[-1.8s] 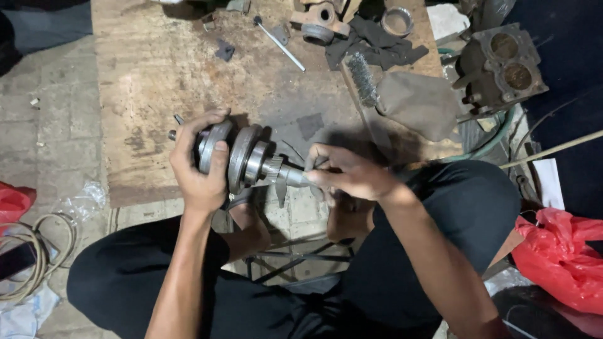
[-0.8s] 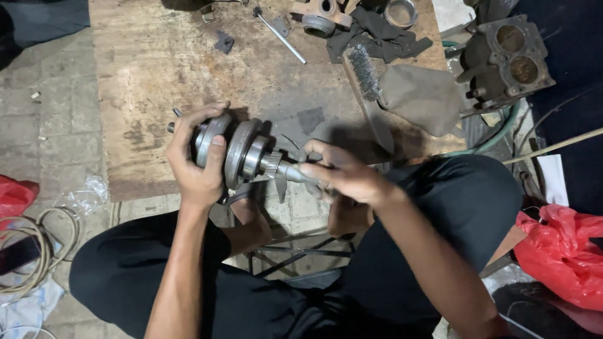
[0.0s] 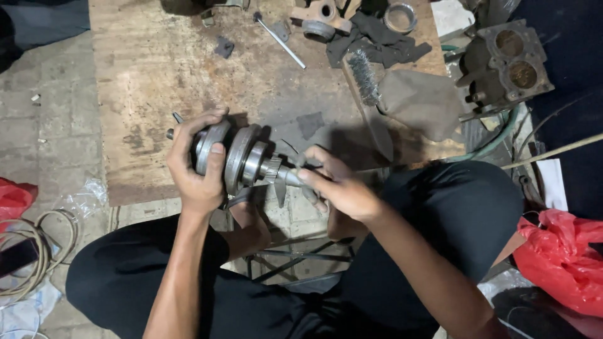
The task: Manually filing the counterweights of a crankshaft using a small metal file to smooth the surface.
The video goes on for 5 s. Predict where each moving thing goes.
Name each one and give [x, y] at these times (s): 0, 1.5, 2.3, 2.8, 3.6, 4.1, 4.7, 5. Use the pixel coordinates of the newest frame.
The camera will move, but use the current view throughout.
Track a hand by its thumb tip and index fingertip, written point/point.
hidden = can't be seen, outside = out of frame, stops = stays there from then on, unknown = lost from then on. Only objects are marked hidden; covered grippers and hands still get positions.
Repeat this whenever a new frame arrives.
small scrap of sandpaper: hidden hidden hidden [355, 137] [356, 194] [344, 195] [328, 174] [322, 175]
right hand: [302, 172]/[298, 162] [299, 174]/[294, 163] [296, 172]/[291, 162] [362, 133]/[361, 135] [347, 200]/[354, 198] [330, 196]/[331, 199] [331, 175]/[327, 163] [324, 177]/[319, 171]

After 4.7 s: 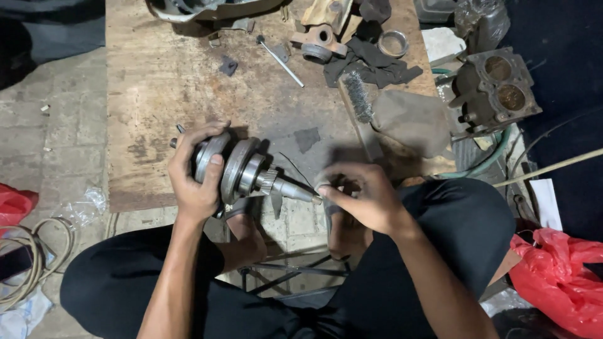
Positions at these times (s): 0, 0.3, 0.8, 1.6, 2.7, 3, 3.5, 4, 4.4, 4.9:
small scrap of sandpaper: [322, 186] [317, 186] [310, 189] [300, 179] [307, 186] [300, 182] [314, 188] [297, 182] [298, 182] [314, 184]
right hand: [326, 186]/[322, 175] [318, 188]/[314, 182] [313, 187]/[308, 189] [297, 182]/[302, 180] [303, 190]/[307, 188] [298, 187]/[305, 187] [313, 186]/[316, 190] [295, 185]/[304, 187] [293, 187]/[301, 190] [309, 185]/[318, 192]

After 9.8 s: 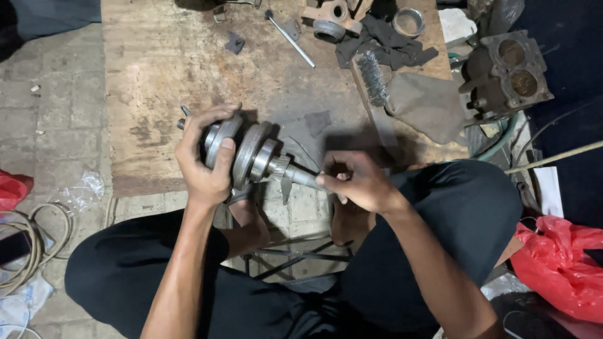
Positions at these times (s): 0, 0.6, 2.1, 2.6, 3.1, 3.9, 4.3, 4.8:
small scrap of sandpaper: [322, 174] [313, 170] [316, 173] [327, 178] [315, 174] [319, 169] [307, 169] [307, 172]
right hand: [318, 176]/[324, 181] [308, 177]/[316, 177] [306, 178]/[318, 179] [322, 182]/[329, 184] [307, 180]/[322, 184] [313, 176]/[317, 171] [307, 174]/[309, 167] [306, 177]/[312, 177]

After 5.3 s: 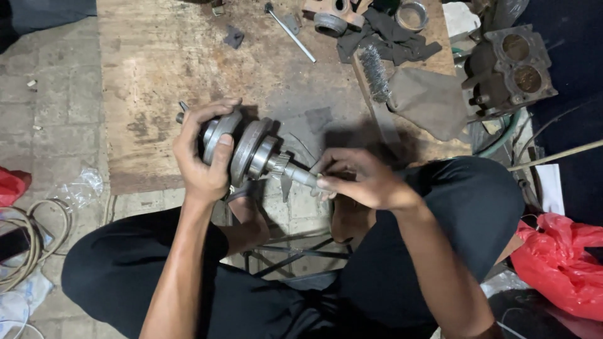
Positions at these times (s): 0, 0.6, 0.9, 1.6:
small scrap of sandpaper: [320, 176] [304, 166] [309, 163] [328, 175]
left hand: [231, 131]/[232, 111] [231, 133]/[232, 111] [231, 132]/[232, 110] [224, 143]/[227, 117]
right hand: [317, 176]/[318, 176] [305, 166]/[313, 172] [309, 163]/[318, 171] [328, 181]/[320, 167]

